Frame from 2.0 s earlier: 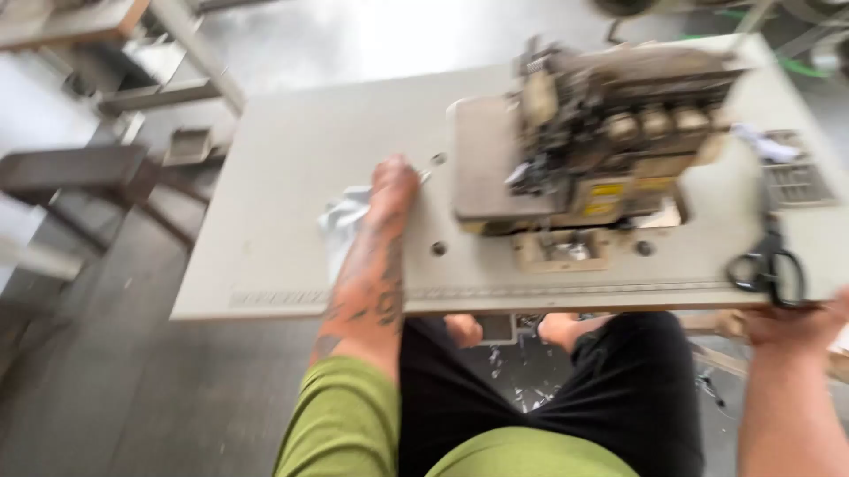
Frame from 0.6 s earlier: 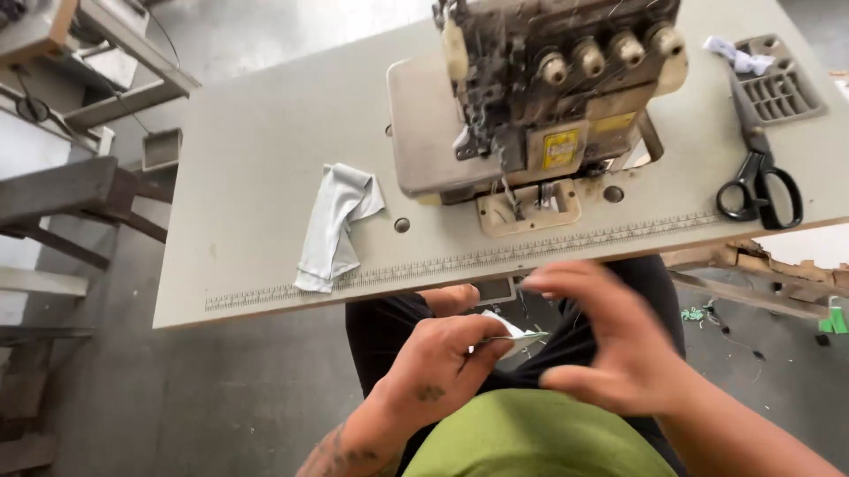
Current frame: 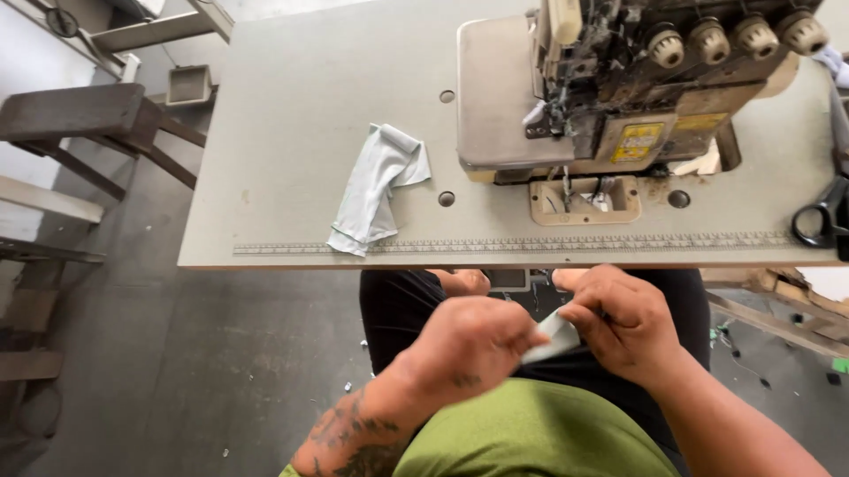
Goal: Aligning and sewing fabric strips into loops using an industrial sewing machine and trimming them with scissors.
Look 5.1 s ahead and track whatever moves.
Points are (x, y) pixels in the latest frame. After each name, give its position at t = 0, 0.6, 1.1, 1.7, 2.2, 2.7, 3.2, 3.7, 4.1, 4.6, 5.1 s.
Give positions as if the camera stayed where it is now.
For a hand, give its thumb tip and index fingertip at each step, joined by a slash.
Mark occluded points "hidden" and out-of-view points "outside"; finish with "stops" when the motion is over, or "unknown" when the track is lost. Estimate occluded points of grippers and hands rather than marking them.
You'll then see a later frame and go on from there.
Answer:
green and white fabric loop: (553, 337) (547, 332) (568, 332) (582, 319) (571, 319) (572, 309) (568, 328) (560, 329) (551, 329) (555, 327) (564, 327)
left hand: (548, 335)/(506, 347) (554, 321)/(545, 327) (486, 318)/(520, 276) (560, 334)/(545, 332) (568, 322)/(535, 321) (591, 358)/(534, 309) (583, 317)/(566, 322) (580, 297)/(571, 308) (574, 295)/(561, 302) (565, 295)/(558, 310) (569, 335)/(553, 331)
right hand: (567, 313)/(579, 320) (561, 332)/(560, 328) (583, 325)/(573, 294) (647, 315)/(625, 333) (597, 327)/(579, 319) (582, 321)/(578, 323) (584, 322)/(589, 330) (569, 324)/(590, 320) (585, 341)/(587, 352) (572, 314)/(571, 309) (579, 327)/(563, 282)

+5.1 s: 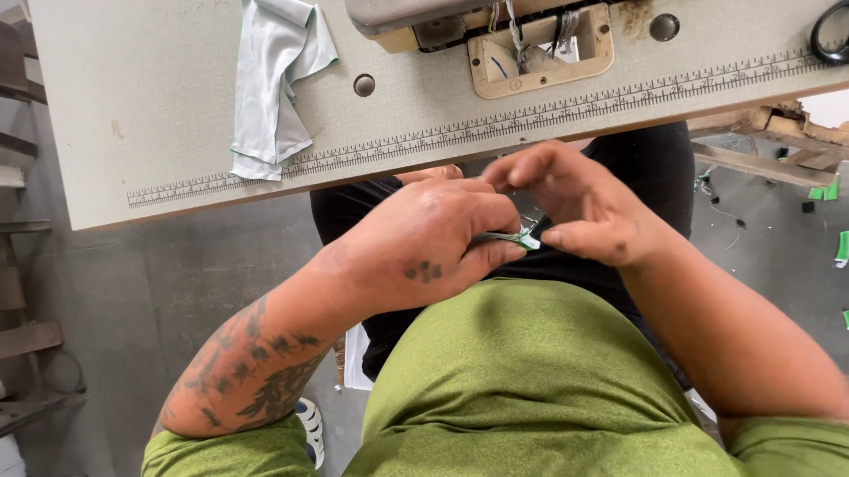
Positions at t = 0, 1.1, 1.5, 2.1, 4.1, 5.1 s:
green and white fabric loop: (520, 240) (522, 218) (518, 194) (490, 169) outside (459, 26)
left hand: (525, 250)/(507, 245) (431, 235)/(429, 229) (445, 197)/(408, 207) (411, 145)/(403, 163) unknown
right hand: (538, 239)/(515, 182) (592, 215)/(602, 200) (604, 175)/(602, 103) (600, 165)/(594, 150) (494, 30)/(489, 40) (506, 189)/(520, 78)

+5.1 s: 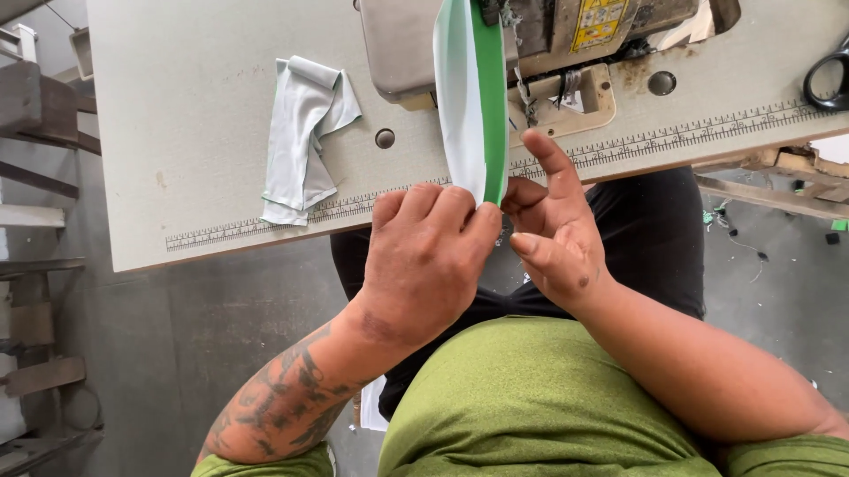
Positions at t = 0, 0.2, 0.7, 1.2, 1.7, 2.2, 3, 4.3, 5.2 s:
green and white fabric loop: (472, 103) (475, 101) (489, 108) (460, 53) (466, 82) (485, 102) (479, 99) (465, 43) (418, 32)
left hand: (460, 219)/(471, 238) (466, 225)/(477, 236) (434, 89)/(484, 36) (383, 105)/(395, 91) (453, 195)/(437, 179) (468, 196)/(460, 199) (468, 219)/(469, 233) (401, 79)/(409, 74) (295, 41)/(286, 42)
right hand: (519, 241)/(528, 140) (515, 248)/(499, 174) (534, 235)/(507, 192) (508, 135)/(481, 107) (510, 160)/(515, 82) (515, 181)/(534, 119) (527, 242)/(526, 149) (502, 131)/(477, 105) (509, 62)/(500, 68)

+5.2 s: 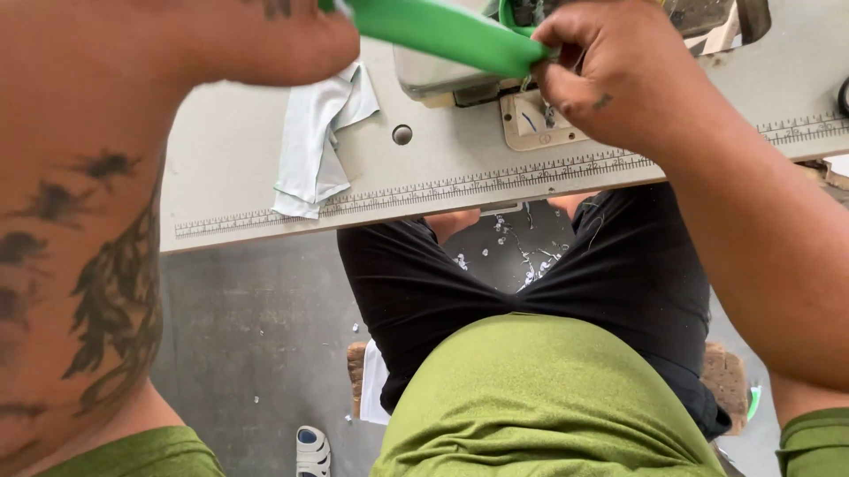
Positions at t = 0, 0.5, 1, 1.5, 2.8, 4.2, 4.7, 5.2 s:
green and white fabric loop: (451, 33) (470, 32) (523, 57) (527, 121) (519, 93) (519, 90) (517, 75) (523, 149)
right hand: (542, 69)/(531, 73) (492, 77)/(491, 70) (505, 152)/(498, 109) (546, 231)/(538, 228) (529, 208)/(528, 201) (510, 210)/(508, 209) (511, 166)/(517, 187) (540, 279)/(513, 276)

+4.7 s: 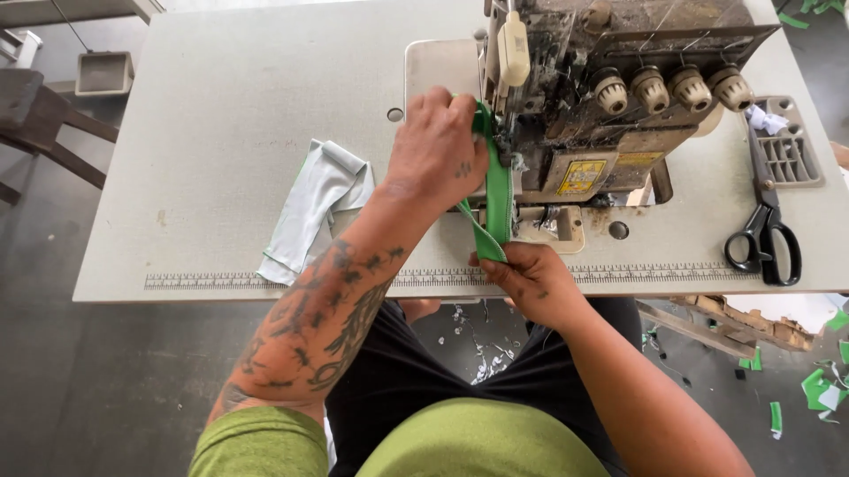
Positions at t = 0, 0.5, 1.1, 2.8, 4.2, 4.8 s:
green and white fabric loop: (494, 192) (495, 249) (486, 193) (468, 144) (478, 185) (488, 206)
left hand: (479, 148)/(468, 121) (477, 127)/(487, 116) (451, 74)/(459, 61) (397, 42)/(408, 17) (462, 302)/(454, 264) (449, 243)/(435, 254)
right hand: (484, 261)/(486, 279) (502, 363)/(478, 358) (492, 270)/(483, 290) (494, 226)/(487, 242) (491, 254)/(478, 231) (478, 302)/(467, 300)

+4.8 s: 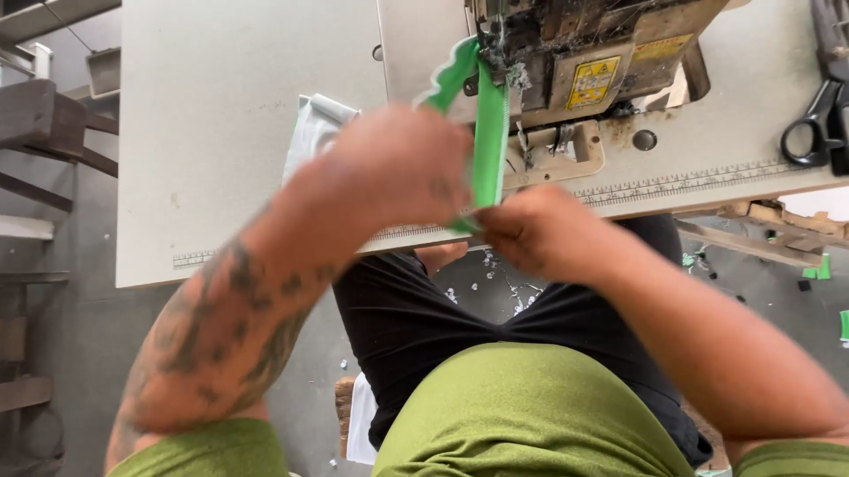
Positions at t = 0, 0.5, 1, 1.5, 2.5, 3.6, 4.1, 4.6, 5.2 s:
green and white fabric loop: (483, 133) (486, 164) (496, 177) (474, 115) (493, 189) (473, 140) (476, 117) (482, 151) (479, 165)
left hand: (442, 178)/(432, 193) (456, 46)/(461, 47) (457, 26)/(460, 28) outside (458, 38)/(460, 37) (467, 49)/(463, 21) (468, 48)/(465, 33) (460, 49)/(461, 54) (453, 28)/(464, 27)
right hand: (487, 238)/(475, 238) (492, 284)/(495, 284) (511, 295)/(497, 313) (490, 196)/(492, 218) (504, 305)/(480, 305) (481, 225)/(474, 214) (468, 172)/(500, 144) (489, 199)/(483, 198) (504, 247)/(506, 243)

